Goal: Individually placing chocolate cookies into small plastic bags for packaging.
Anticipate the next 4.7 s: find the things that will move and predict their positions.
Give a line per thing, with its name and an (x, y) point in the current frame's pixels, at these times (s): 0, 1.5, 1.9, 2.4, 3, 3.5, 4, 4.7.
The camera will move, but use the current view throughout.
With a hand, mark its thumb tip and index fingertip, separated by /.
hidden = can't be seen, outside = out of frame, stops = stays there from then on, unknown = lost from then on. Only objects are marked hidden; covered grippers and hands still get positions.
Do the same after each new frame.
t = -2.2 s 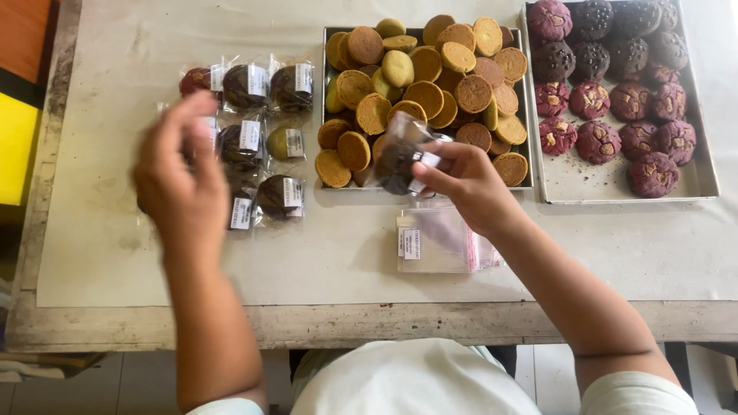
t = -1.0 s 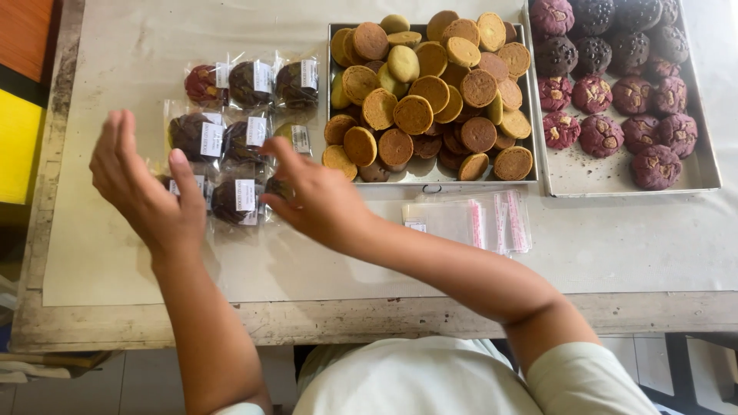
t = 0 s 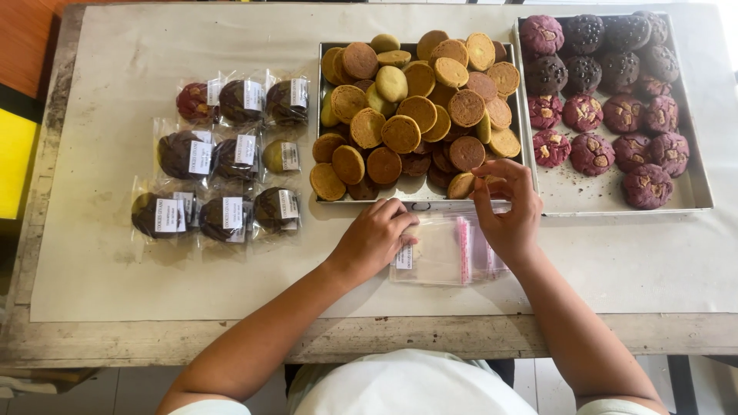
small clear plastic bag with label: (430, 248) (423, 243) (423, 245) (423, 238) (422, 239) (423, 238) (428, 243) (423, 219)
left hand: (416, 240)/(413, 224) (424, 239)/(425, 234) (405, 218)/(405, 212) (419, 239)/(429, 230) (419, 238)/(418, 211) (419, 240)/(420, 210) (417, 258)/(424, 243) (376, 209)/(401, 178)
right hand: (481, 182)/(490, 165) (424, 247)/(434, 212) (437, 240)/(451, 195) (431, 240)/(430, 218) (427, 236)/(427, 234) (426, 248)/(425, 238) (422, 268)/(410, 253) (430, 231)/(413, 223)

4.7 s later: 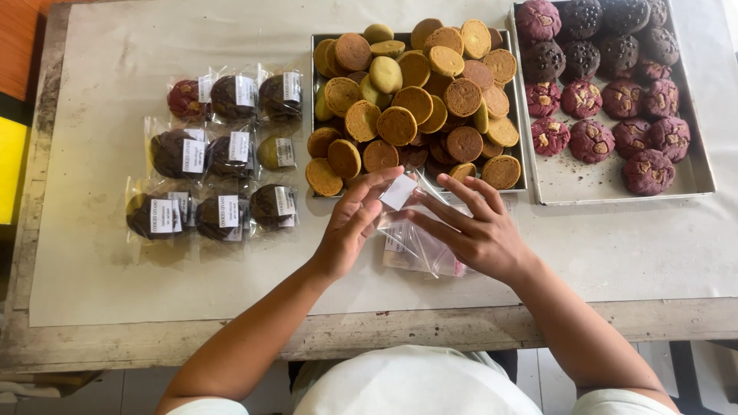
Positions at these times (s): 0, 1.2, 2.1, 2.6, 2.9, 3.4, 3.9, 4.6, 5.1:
left hand: (374, 204)/(398, 171) (385, 203)/(409, 173) (388, 205)/(412, 175) (381, 199)/(406, 178) (383, 201)/(412, 181) (402, 213)/(423, 192) (412, 224)/(425, 197) (385, 201)/(395, 197) (388, 206)/(398, 199)
right hand: (430, 225)/(412, 216) (429, 224)/(410, 212) (435, 225)/(404, 217) (451, 261)/(408, 223) (437, 226)/(421, 214) (437, 218)/(417, 223) (445, 217)/(417, 222) (547, 166)/(531, 171) (542, 67)/(566, 42)

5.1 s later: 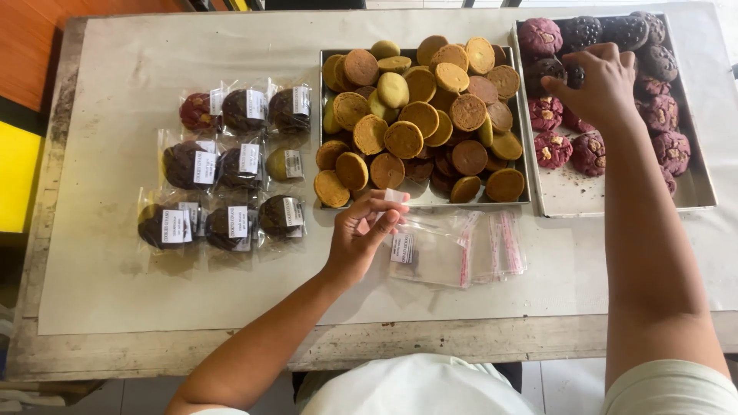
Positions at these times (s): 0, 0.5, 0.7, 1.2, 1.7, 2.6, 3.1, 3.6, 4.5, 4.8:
chocolate cookie with chips: (544, 76) (549, 74) (571, 68) (617, 119) (614, 123) (620, 140) (621, 149) (619, 149) (625, 129) (625, 129)
right hand: (544, 82)/(567, 58) (543, 81)/(561, 65) (572, 77)/(582, 58) (595, 135)/(617, 110) (579, 146)/(627, 102) (642, 121)/(633, 125) (659, 125)/(632, 138) (651, 125)/(639, 130) (624, 133)/(649, 121) (625, 133)/(646, 126)

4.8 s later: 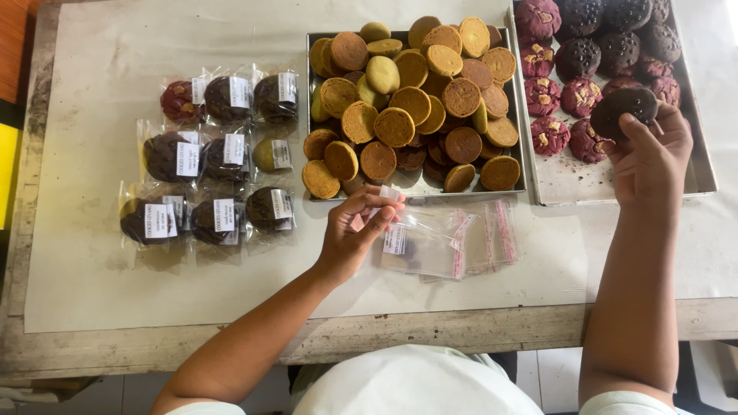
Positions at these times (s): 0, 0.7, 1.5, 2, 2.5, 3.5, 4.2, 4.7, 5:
small clear plastic bag with label: (422, 217) (422, 217) (422, 218) (422, 217) (423, 217) (405, 194) stops
chocolate cookie with chips: (624, 114) (621, 114) (622, 114) (622, 114) (626, 113) (463, 202) (449, 201) (443, 204) (437, 208)
left hand: (389, 214)/(400, 207) (389, 213)/(400, 206) (389, 213)/(400, 208) (389, 215)/(400, 208) (389, 213)/(399, 208) (372, 198)/(382, 189) stops
right hand: (624, 118)/(646, 111) (623, 118)/(643, 111) (624, 118)/(645, 112) (624, 119)/(646, 113) (630, 116)/(647, 106) (466, 206)/(475, 203) (464, 205)/(451, 214) (461, 212)/(445, 219) (454, 218)/(441, 224)

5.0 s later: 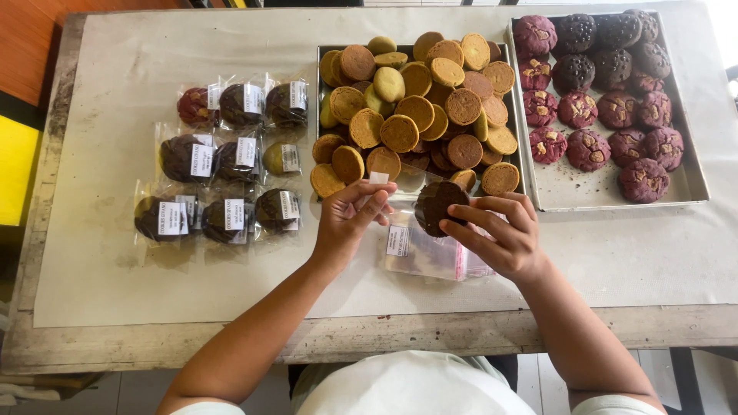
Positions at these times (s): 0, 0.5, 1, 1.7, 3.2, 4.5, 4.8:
chocolate cookie with chips: (442, 209) (434, 212) (430, 211) (411, 207) (412, 207) (410, 201) (404, 201)
left hand: (382, 197)/(393, 188) (392, 202)/(402, 190) (402, 209)/(412, 193) (395, 208)/(366, 153) (401, 213)/(378, 167) (384, 194)/(400, 181) (394, 200)/(399, 179)
right hand: (458, 218)/(445, 224) (450, 221)/(436, 225) (450, 216)/(444, 223) (455, 214)/(456, 206) (432, 216)/(430, 195) (441, 198)/(431, 180) (435, 211)/(426, 192)

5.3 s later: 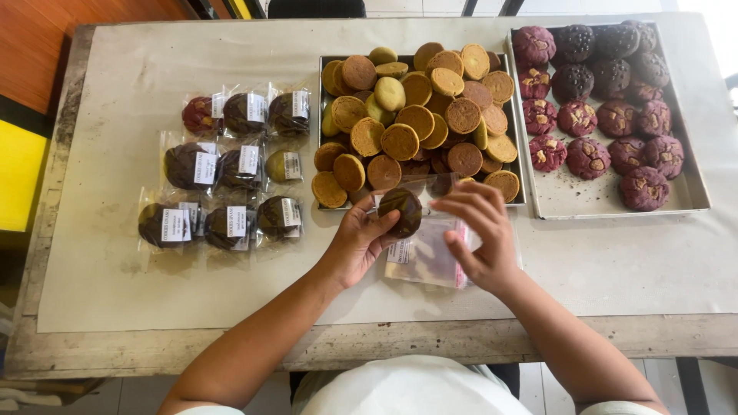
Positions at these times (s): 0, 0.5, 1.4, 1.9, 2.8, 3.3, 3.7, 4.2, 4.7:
small clear plastic bag with label: (412, 207) (420, 243) (425, 223) (416, 217) (416, 218) (416, 210) (415, 213) (415, 217) (414, 224)
chocolate cookie with chips: (399, 212) (414, 243) (421, 225) (411, 226) stops
left hand: (395, 214)/(396, 192) (410, 238)/(422, 208) (402, 249)/(416, 223) (394, 217)/(400, 209) (390, 217)/(392, 223) (399, 217)/(400, 206) (395, 216)/(402, 200) (393, 221)/(401, 209) (398, 221)/(398, 218)
right hand: (447, 233)/(434, 206) (427, 252)/(419, 224) (433, 227)/(434, 215) (441, 209)/(428, 207) (445, 216)/(450, 223) (437, 219)/(444, 205) (434, 219)/(441, 206) (436, 213)/(438, 201) (436, 212)/(437, 210)

